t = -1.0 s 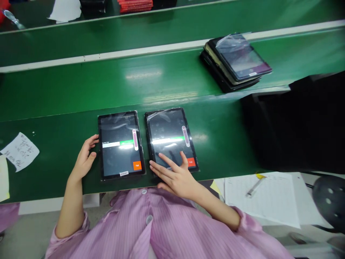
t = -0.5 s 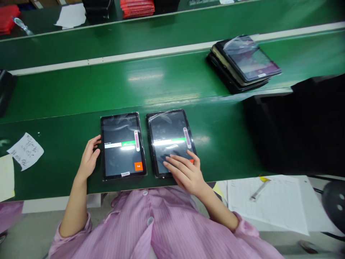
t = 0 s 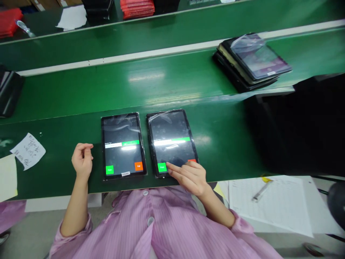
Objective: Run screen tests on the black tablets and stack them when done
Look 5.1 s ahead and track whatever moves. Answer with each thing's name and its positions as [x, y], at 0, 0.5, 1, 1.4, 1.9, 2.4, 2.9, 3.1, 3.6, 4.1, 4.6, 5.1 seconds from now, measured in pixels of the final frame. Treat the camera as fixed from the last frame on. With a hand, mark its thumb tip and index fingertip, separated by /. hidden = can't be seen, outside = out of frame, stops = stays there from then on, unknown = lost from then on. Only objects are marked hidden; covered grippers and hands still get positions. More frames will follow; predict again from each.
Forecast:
black tablet in plastic film: [123, 145] [123, 145] [123, 145] [123, 145] [123, 145] [123, 145] [123, 145] [123, 145] [123, 157] [175, 117] [177, 76] [189, 73]
black tablet in plastic film: [172, 142] [172, 142] [172, 142] [172, 142] [172, 142] [176, 146] [174, 149] [133, 156] [121, 152] [174, 110] [176, 65] [190, 60]
black tablet in plastic film: hidden [3, 81] [3, 81] [3, 81] [3, 81] [3, 81] [3, 81] [3, 81] [3, 81] [3, 81] [3, 81] [29, 76]
black tablet in plastic film: hidden hidden hidden hidden hidden outside outside outside outside outside outside [34, 86]
black tablet in plastic film: hidden hidden hidden hidden hidden outside outside outside outside outside outside [38, 97]
left hand: [88, 146]/[91, 147] [113, 166]/[106, 143] [130, 139]/[132, 125] [144, 127]/[141, 121] [149, 134]/[149, 116] [154, 151]/[145, 138] [158, 164]/[148, 137] [80, 179]/[94, 143] [92, 157]/[103, 143] [152, 106]/[158, 100] [52, 99]/[60, 99] [53, 99]/[63, 99]
right hand: [172, 173]/[166, 173] [176, 183]/[167, 170] [171, 165]/[164, 161] [189, 116]/[185, 113] [186, 119]/[185, 117] [195, 135]/[192, 124] [222, 153]/[200, 135] [186, 162]/[167, 135] [163, 163]/[158, 153] [180, 137]/[172, 138] [174, 95]/[175, 90] [171, 106]/[173, 99]

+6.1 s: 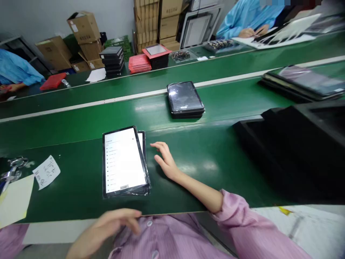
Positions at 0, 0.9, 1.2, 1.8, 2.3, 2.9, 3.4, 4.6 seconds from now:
black tablet in plastic film: [125, 161] [172, 162] stops
black tablet in plastic film: [132, 164] [132, 164] [132, 164] [120, 161] [83, 175] [93, 170] stops
left hand: [119, 212]/[134, 210] [110, 162]/[121, 147] [93, 159]/[110, 151] [84, 171]/[105, 156] [52, 181]/[67, 162] [99, 179]/[95, 167] [103, 199]/[102, 181] [121, 186]/[115, 169]
right hand: [154, 154]/[150, 145] [197, 161]/[183, 146] [190, 159]/[193, 141] [139, 166]/[140, 146] [110, 186]/[98, 178] [175, 168]/[168, 162] [220, 145]/[199, 135] [172, 178]/[168, 163]

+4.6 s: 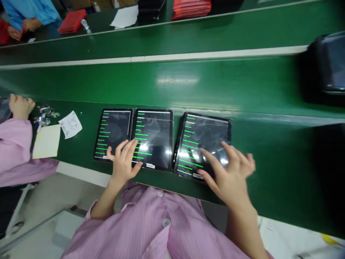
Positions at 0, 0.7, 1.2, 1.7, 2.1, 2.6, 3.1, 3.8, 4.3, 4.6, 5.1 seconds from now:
left hand: [140, 159]/[136, 140] [124, 149]/[122, 137] [152, 152]/[150, 133] [115, 143]/[112, 133] [107, 134]/[106, 135] [127, 125]/[124, 121] [120, 126]/[119, 121] [118, 116]/[119, 112] [127, 108]/[127, 105] [135, 100]/[130, 110] [145, 97]/[136, 110]
right hand: [199, 166]/[198, 150] [202, 157]/[203, 143] [208, 160]/[216, 145] [214, 158]/[225, 142] [200, 152]/[200, 148] [154, 129]/[156, 117] [191, 129]/[192, 116] [161, 127]/[161, 114] [233, 122]/[218, 122] [235, 116]/[217, 122] [262, 115]/[233, 116]

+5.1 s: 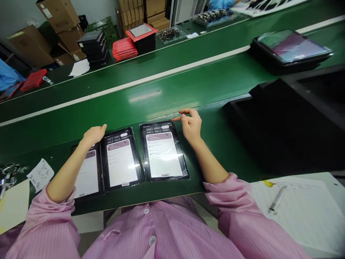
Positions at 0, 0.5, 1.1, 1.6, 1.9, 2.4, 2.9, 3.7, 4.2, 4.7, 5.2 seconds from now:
left hand: [108, 124]/[106, 136] [134, 122]/[131, 131] [140, 132]/[141, 120] [140, 135]/[143, 123] [129, 127]/[128, 124] [115, 132]/[118, 129] [92, 148]/[94, 143] [95, 165]/[98, 157] [89, 165]/[94, 156] [82, 165]/[71, 155] [90, 154]/[83, 145]
right hand: [182, 114]/[172, 119] [182, 113]/[171, 113] [175, 117]/[172, 126] [184, 110]/[167, 115] [174, 116]/[166, 119] [179, 118]/[170, 120] [178, 118]/[170, 121] [160, 144]/[158, 136] [131, 166]/[131, 150] [142, 164]/[138, 154] [140, 163]/[138, 149]

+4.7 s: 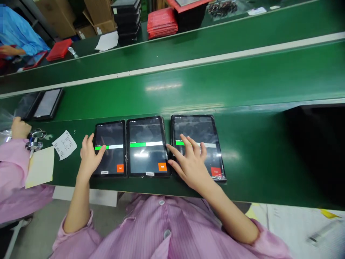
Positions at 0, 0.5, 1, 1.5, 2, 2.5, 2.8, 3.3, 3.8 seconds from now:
left hand: [104, 144]/[94, 133] [114, 135]/[107, 125] [126, 130]/[122, 119] [124, 133]/[120, 121] [124, 129]/[120, 121] [128, 125]/[126, 120] [153, 137]/[163, 127] stops
right hand: [170, 157]/[166, 145] [167, 156]/[167, 140] [217, 140]/[216, 132] [215, 136]/[217, 133] [214, 135]/[216, 129] stops

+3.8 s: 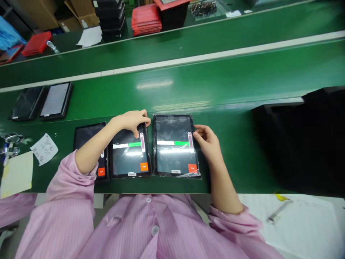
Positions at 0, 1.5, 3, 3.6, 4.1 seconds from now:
left hand: [136, 136]/[145, 128] [137, 149]/[138, 132] [96, 181]/[76, 179] [88, 158]/[85, 150] [107, 126]/[104, 122]
right hand: [193, 133]/[193, 127] [191, 132]/[193, 123] [164, 172]/[162, 166] [189, 130]/[189, 120] [190, 123]/[190, 118]

